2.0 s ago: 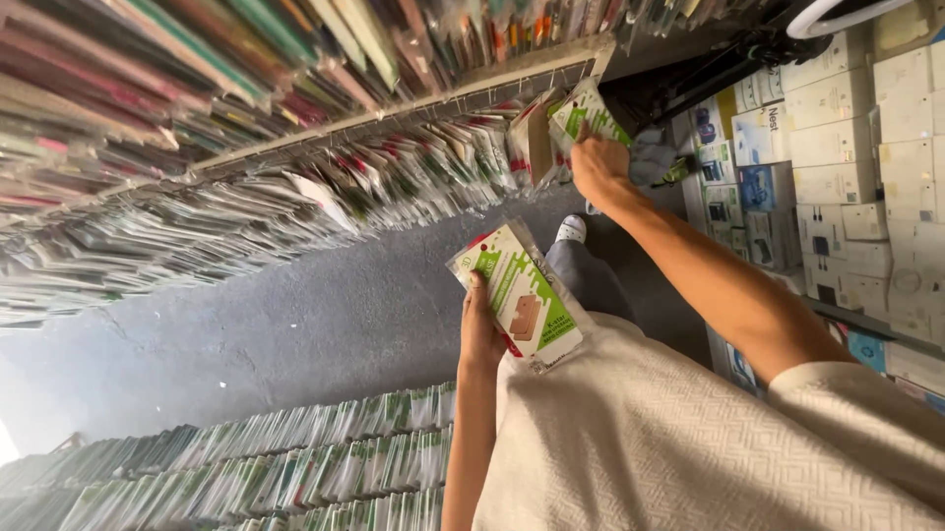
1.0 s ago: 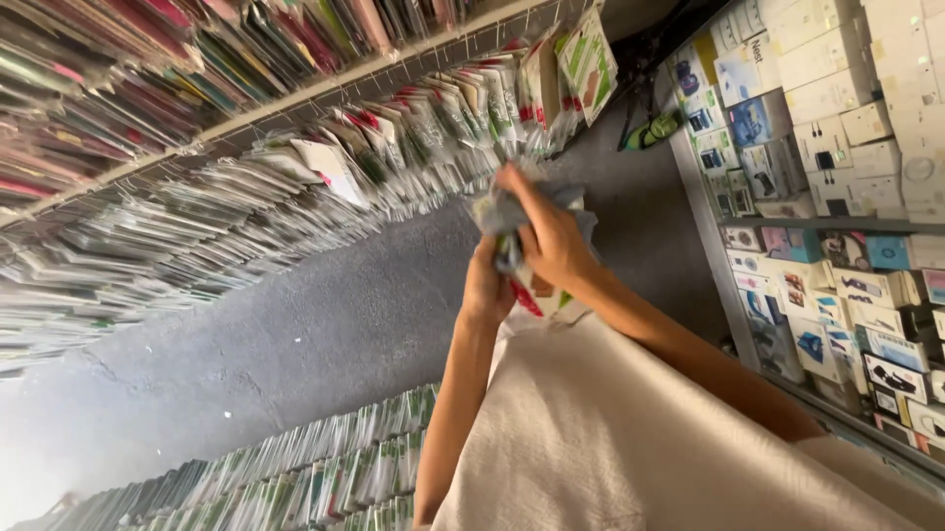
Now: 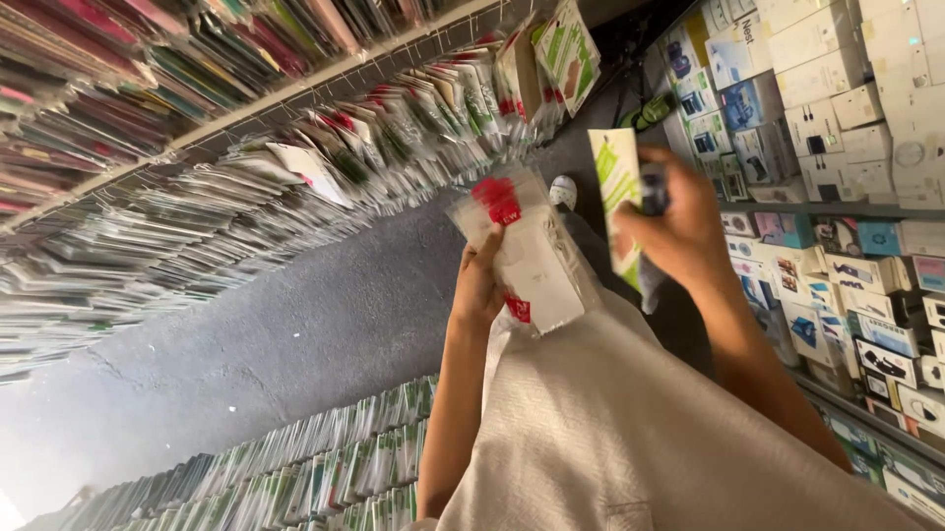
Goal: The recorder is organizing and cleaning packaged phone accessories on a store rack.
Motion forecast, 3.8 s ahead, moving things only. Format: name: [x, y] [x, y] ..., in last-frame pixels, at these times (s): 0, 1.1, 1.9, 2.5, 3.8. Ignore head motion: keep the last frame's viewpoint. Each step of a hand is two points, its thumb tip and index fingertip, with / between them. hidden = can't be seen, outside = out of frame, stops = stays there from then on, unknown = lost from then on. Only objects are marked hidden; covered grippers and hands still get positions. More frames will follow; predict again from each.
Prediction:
gray cleaning cloth: [651, 207] [537, 242] [713, 49] [714, 69] [578, 123]
stack of packaged phone cases: [529, 254] [533, 249] [600, 135] [600, 150] [510, 233]
green and white case package: [619, 199] [532, 236] [610, 124] [667, 47] [559, 48]
clear case package with red label: [532, 258] hidden hidden [585, 146] [512, 233]
left hand: [495, 231]/[501, 230] [485, 218]/[517, 216] [549, 110]/[566, 109] [553, 114]/[577, 114] [473, 197]/[486, 199]
right hand: [607, 224]/[611, 175] [552, 227]/[528, 212] [673, 66]/[676, 45] [655, 78]/[672, 61] [551, 139]/[557, 101]

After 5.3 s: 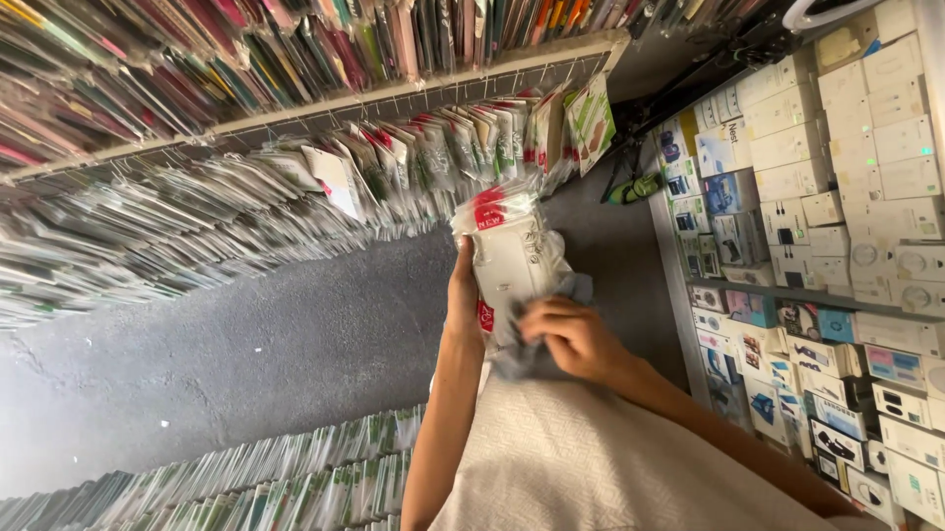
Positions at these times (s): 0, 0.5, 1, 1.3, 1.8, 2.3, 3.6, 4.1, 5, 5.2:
gray cleaning cloth: [534, 332] [585, 295] [703, 310] [515, 313] [504, 195] [623, 260] [666, 109] [668, 133] [660, 185] [634, 146]
stack of packaged phone cases: [509, 265] [526, 276] [525, 263] [544, 278] [536, 281] [526, 267] [603, 219] [604, 205] [603, 179] [602, 182]
clear case package with red label: [512, 265] [535, 280] [654, 263] [560, 253] [540, 275] [533, 263] [589, 100] [587, 112] stops
clear case package with red label: hidden hidden [530, 264] hidden hidden hidden [610, 217] [610, 203] [605, 176] [608, 178]
left hand: [461, 236]/[499, 235] [502, 247]/[508, 240] [495, 241]/[510, 235] [504, 242]/[529, 242] [506, 231]/[515, 231] [489, 237]/[498, 231] [571, 207]/[555, 195] [576, 193]/[556, 182] [575, 169]/[568, 170] [565, 167]/[570, 159]
right hand: [549, 323]/[528, 330] [557, 257]/[572, 237] [672, 251]/[672, 195] [517, 253]/[525, 204] [538, 227]/[524, 212] [601, 242]/[600, 224] [610, 108]/[597, 78] [661, 107]/[656, 89] [664, 215]/[648, 199] [626, 166]/[621, 144]

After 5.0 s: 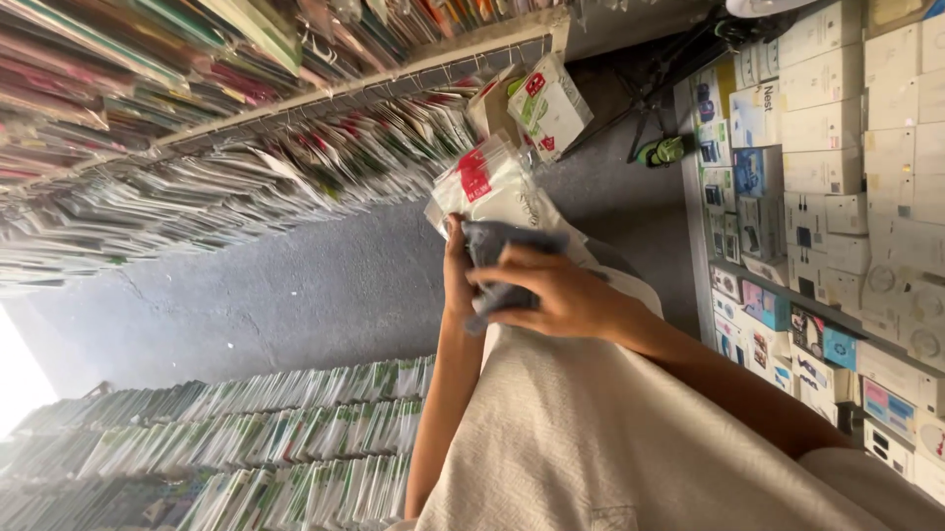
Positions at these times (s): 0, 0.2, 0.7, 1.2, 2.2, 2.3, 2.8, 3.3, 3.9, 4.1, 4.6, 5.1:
gray cleaning cloth: [502, 268] [498, 208] [591, 216] [577, 226] [511, 238] [506, 254] [434, 263] [443, 296] [461, 270] [516, 249] [519, 94] [505, 104]
stack of packaged phone cases: [502, 221] [495, 228] [501, 223] [509, 228] [528, 244] [517, 252] [436, 252] [387, 285] [418, 281] [440, 266] [471, 273] [473, 269]
clear case package with red label: [505, 218] [502, 223] [508, 222] [523, 228] [534, 236] [523, 248] [435, 253] [391, 289] [421, 288] [461, 259] [535, 79] [534, 87]
left hand: [460, 215]/[471, 205] [446, 214]/[465, 199] [451, 205]/[456, 184] [464, 207]/[474, 189] [478, 201]/[502, 196] [449, 190]/[483, 183] [391, 232]/[424, 225] [359, 261]/[373, 260] [402, 250]/[406, 257] [418, 236]/[425, 239] [437, 264]/[437, 259] [436, 252]/[439, 250]
right hand: [499, 305]/[485, 284] [490, 231]/[480, 208] [568, 220]/[549, 188] [536, 235]/[541, 216] [500, 248]/[503, 182] [484, 253]/[486, 189] [456, 277]/[416, 249] [434, 298]/[442, 289] [453, 265]/[453, 257] [505, 239]/[507, 225] [515, 105]/[516, 71] [503, 110]/[504, 69]

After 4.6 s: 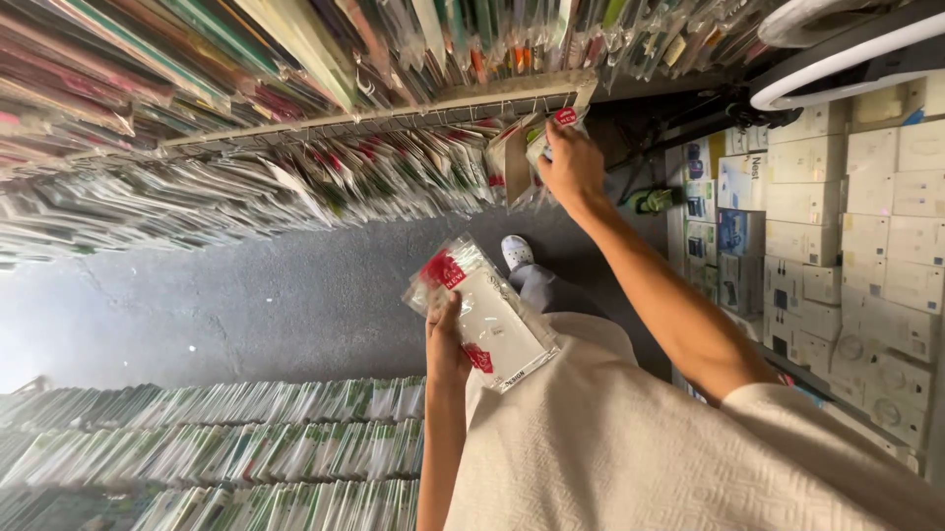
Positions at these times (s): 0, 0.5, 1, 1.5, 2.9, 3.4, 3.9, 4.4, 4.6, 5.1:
gray cleaning cloth: [549, 150] [535, 158] [538, 160] hidden [583, 296] [632, 312] [554, 311] [569, 323] [593, 244] [600, 345]
stack of packaged phone cases: [484, 314] [489, 311] [488, 314] [490, 309] [519, 308] [528, 304] [548, 312] [551, 320] [558, 315] [511, 275]
clear case package with red label: [567, 140] [565, 148] [568, 150] [567, 152] [588, 167] stops
clear case package with red label: [492, 317] [496, 314] [495, 316] [498, 312] [532, 317] [570, 308] [558, 314] [563, 325] [568, 318] [520, 273]
left hand: [452, 302]/[452, 296] [455, 291]/[458, 289] [454, 296]/[453, 289] [459, 291]/[459, 287] [496, 286]/[499, 294] [497, 283]/[511, 283] [523, 290]/[537, 286] [527, 297]/[542, 302] [532, 292]/[543, 306] [475, 265]/[475, 263]
right hand: [545, 160]/[549, 130] [532, 163]/[538, 127] [531, 162]/[539, 127] [537, 181]/[538, 150] [549, 303]/[562, 290] [598, 295]/[610, 285] [530, 312]/[532, 286] [547, 300]/[548, 278] [570, 249]/[576, 234] [610, 343]/[595, 342]

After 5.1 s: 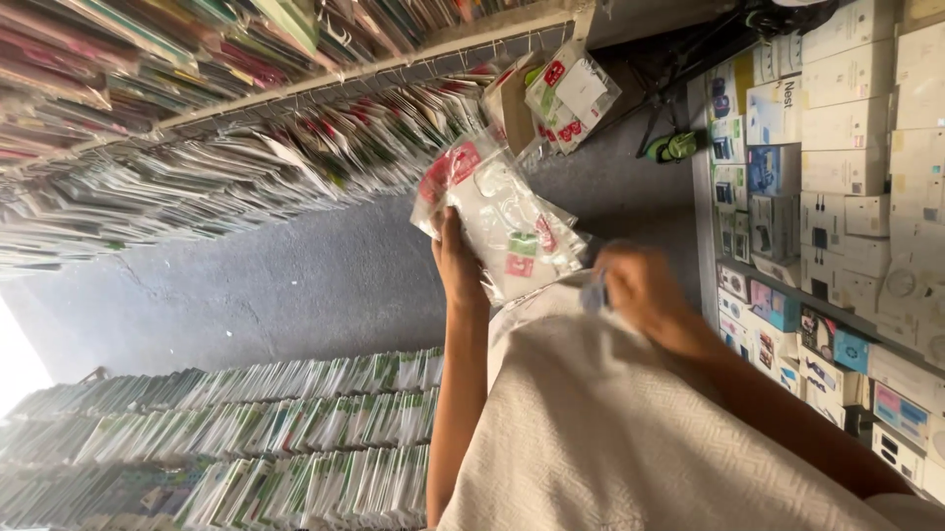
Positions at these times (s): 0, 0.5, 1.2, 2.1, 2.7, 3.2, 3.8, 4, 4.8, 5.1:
gray cleaning cloth: [596, 289] [593, 219] [600, 91] [604, 102] [605, 89] [588, 148] [536, 202] [525, 204] [486, 209] [581, 279]
stack of packaged phone cases: [495, 221] [502, 229] [463, 258] [463, 262] [463, 260] [479, 251] [555, 253] [548, 251] [498, 223] [464, 206]
clear case package with red label: [503, 218] [529, 226] [550, 74] [559, 84] [556, 84] [567, 95] stops
clear case package with red label: hidden hidden [475, 260] [473, 264] [479, 266] [489, 253] [562, 272] [558, 277] [508, 229] [473, 212]
left hand: [454, 213]/[458, 212] [468, 215]/[474, 216] [422, 248]/[432, 241] [422, 253]/[432, 244] [430, 251]/[439, 249] [443, 242]/[439, 226] [523, 185]/[545, 178] [519, 207]/[521, 189] [487, 189]/[489, 190] [411, 195]/[410, 190]
right hand: [607, 286]/[591, 286] [554, 193]/[567, 182] [535, 88]/[530, 55] [542, 91]/[541, 76] [545, 90]/[541, 54] [594, 95]/[580, 87] [554, 175]/[556, 134] [538, 204]/[554, 147] [521, 245]/[482, 218] [596, 276]/[567, 278]

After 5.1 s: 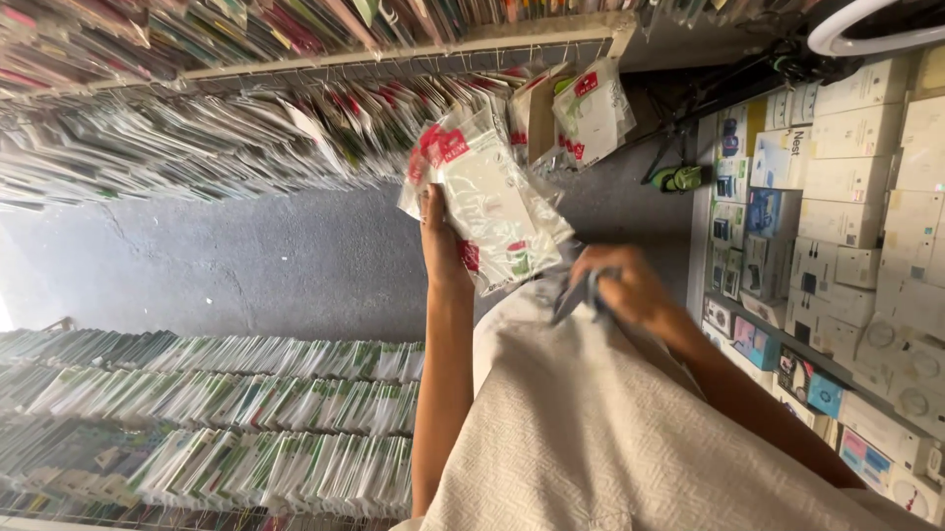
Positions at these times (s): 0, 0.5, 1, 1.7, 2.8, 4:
gray cleaning cloth: [583, 289] [595, 202] [717, 198] [454, 208] [439, 277] [560, 124]
stack of packaged phone cases: [484, 199] [525, 240] [512, 239] [472, 273] [395, 274] [436, 213]
clear case package with red label: [492, 207] [538, 247] [642, 238] [482, 278] [400, 283] [568, 101]
left hand: [437, 178]/[433, 176] [487, 209]/[500, 206] [472, 221]/[487, 214] [449, 236]/[462, 226] [375, 238]/[392, 227] [398, 185]/[412, 175]
right hand: [598, 289]/[569, 287] [547, 215]/[572, 194] [652, 191]/[678, 175] [449, 222]/[436, 199] [397, 263]/[418, 250] [560, 113]/[557, 109]

